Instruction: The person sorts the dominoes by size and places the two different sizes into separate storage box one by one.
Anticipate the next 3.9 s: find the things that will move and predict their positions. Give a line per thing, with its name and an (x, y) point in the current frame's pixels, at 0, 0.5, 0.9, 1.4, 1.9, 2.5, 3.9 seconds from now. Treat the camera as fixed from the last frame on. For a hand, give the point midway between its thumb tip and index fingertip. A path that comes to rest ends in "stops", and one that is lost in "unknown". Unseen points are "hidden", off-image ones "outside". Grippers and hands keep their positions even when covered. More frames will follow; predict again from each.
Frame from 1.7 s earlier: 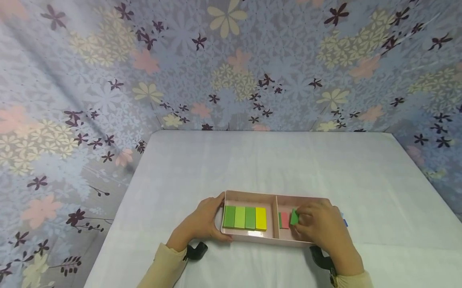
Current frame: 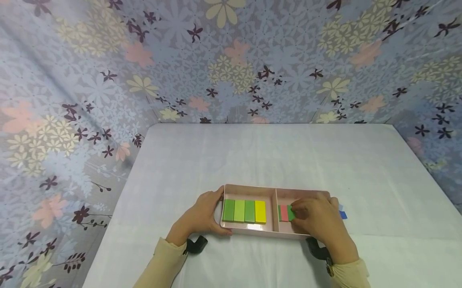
right hand: (297, 214) (294, 216) (302, 207) (320, 202) (332, 201) (339, 205) (344, 219)

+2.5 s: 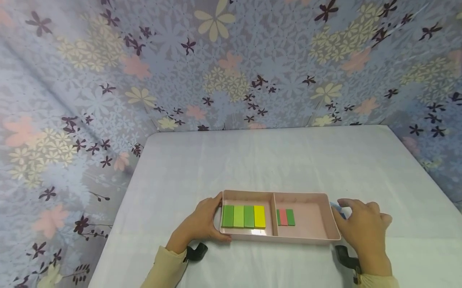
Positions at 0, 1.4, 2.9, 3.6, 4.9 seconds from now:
small dark blue domino: (343, 215) (342, 220) (342, 205) (325, 206) (303, 216)
right hand: (341, 205) (347, 220) (349, 208) (329, 207) (307, 215)

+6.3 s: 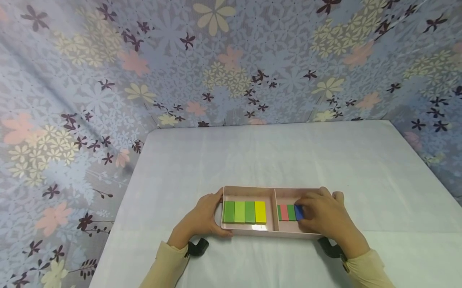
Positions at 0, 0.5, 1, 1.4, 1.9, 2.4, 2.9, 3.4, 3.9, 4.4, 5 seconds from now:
right hand: (302, 213) (301, 213) (301, 212) (311, 202) (331, 198) (341, 195) (344, 201) (341, 203) (342, 204) (342, 207) (344, 197)

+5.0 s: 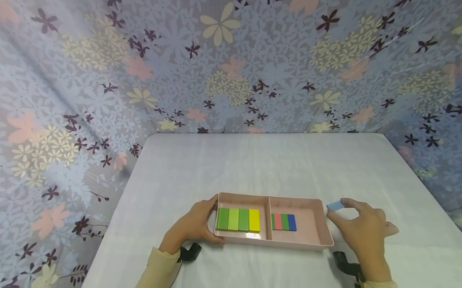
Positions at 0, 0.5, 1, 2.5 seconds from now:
small light blue domino: (335, 206) (313, 211) (304, 214) (302, 220)
right hand: (340, 206) (317, 211) (306, 214) (304, 221)

